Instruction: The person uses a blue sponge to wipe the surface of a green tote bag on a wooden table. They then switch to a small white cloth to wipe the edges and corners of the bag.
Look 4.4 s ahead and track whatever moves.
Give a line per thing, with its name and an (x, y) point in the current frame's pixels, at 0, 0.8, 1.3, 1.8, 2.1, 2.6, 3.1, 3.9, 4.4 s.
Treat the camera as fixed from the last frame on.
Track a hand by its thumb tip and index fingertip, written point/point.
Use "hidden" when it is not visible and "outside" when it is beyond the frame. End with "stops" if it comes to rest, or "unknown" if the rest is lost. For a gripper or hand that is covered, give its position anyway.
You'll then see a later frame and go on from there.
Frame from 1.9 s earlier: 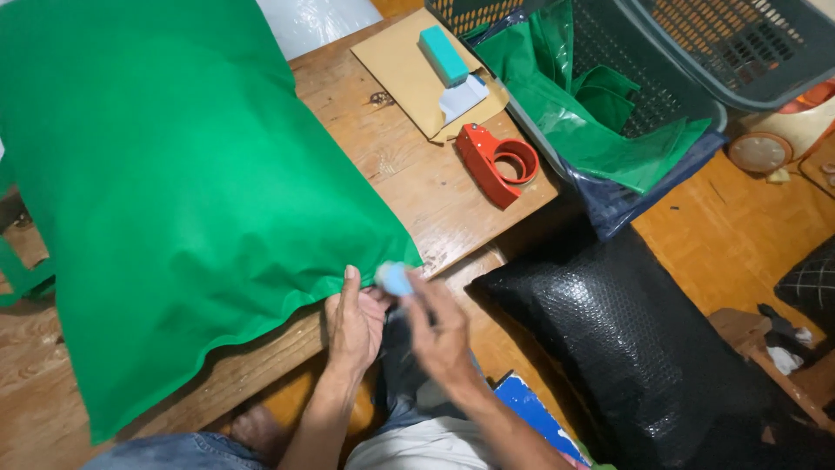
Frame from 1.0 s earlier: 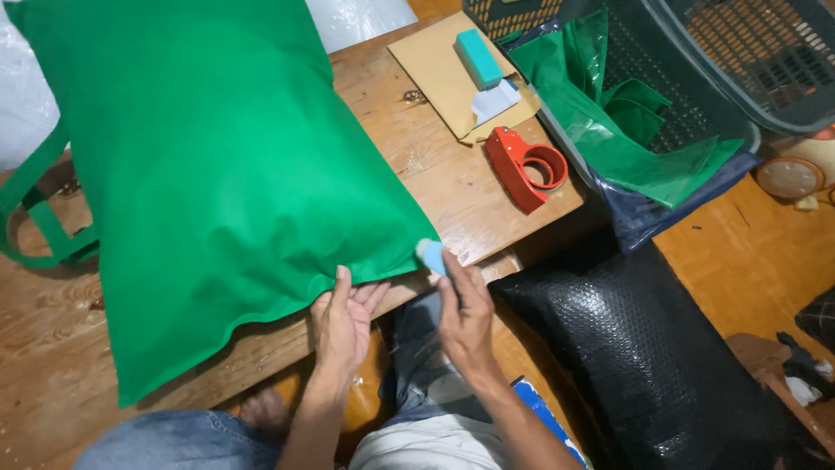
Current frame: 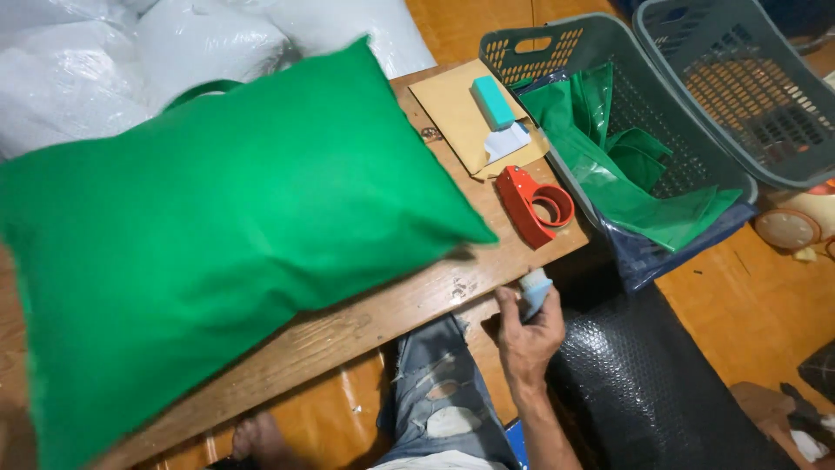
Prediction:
stuffed green tote bag: (228, 228) (298, 219) (285, 184) (284, 190) (272, 197) (259, 190) (265, 196) stops
small light blue scrubber with white tip: (534, 291) (405, 421) (269, 345) (309, 384) (337, 338) (319, 278) (263, 396) (233, 420) (234, 445)
left hand: (125, 369)/(108, 359) (194, 256)/(135, 238) (181, 192)/(154, 188) (227, 415)/(235, 418) (221, 418)/(220, 425) (238, 389)/(227, 397) (209, 426)/(220, 413) (212, 420)/(217, 424) (196, 427)/(229, 405)
right hand: (502, 291)/(530, 271) (391, 421)/(388, 397) (252, 351)/(278, 365) (300, 396)/(307, 399) (323, 364)/(342, 325) (308, 291)/(327, 233) (291, 401)/(267, 378) (253, 425)/(237, 402) (253, 443)/(238, 422)

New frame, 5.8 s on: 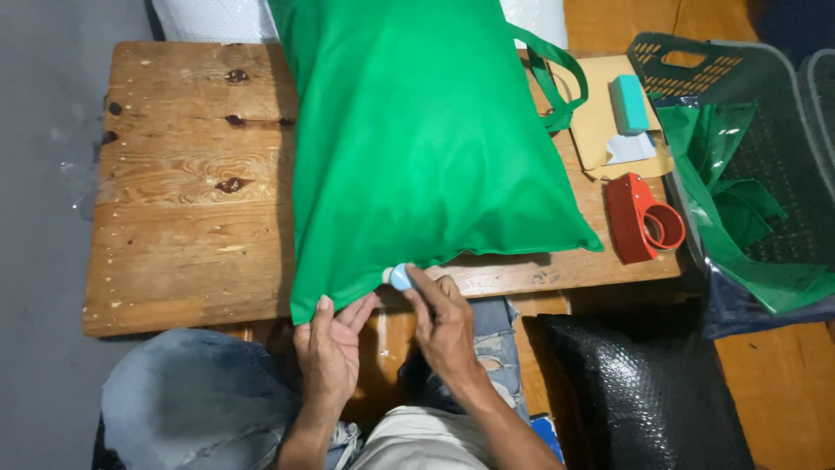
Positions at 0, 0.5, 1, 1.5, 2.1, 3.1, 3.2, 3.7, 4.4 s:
small light blue scrubber with white tip: (399, 277) (414, 273) (387, 282) (418, 275) (414, 279) (455, 269) (490, 262) (458, 265) (409, 344)
left hand: (324, 299)/(333, 281) (340, 288)/(355, 269) (341, 286)/(352, 274) (380, 273)/(388, 257) (377, 277)/(390, 269) (403, 268)/(412, 286) (405, 263)/(424, 256) (399, 270)/(409, 283) (402, 275)/(424, 298)
right hand: (411, 292)/(410, 265) (423, 291)/(425, 264) (397, 302)/(396, 274) (434, 298)/(432, 267) (434, 309)/(426, 277) (473, 301)/(471, 267) (498, 286)/(499, 260) (468, 290)/(470, 262) (412, 318)/(424, 325)

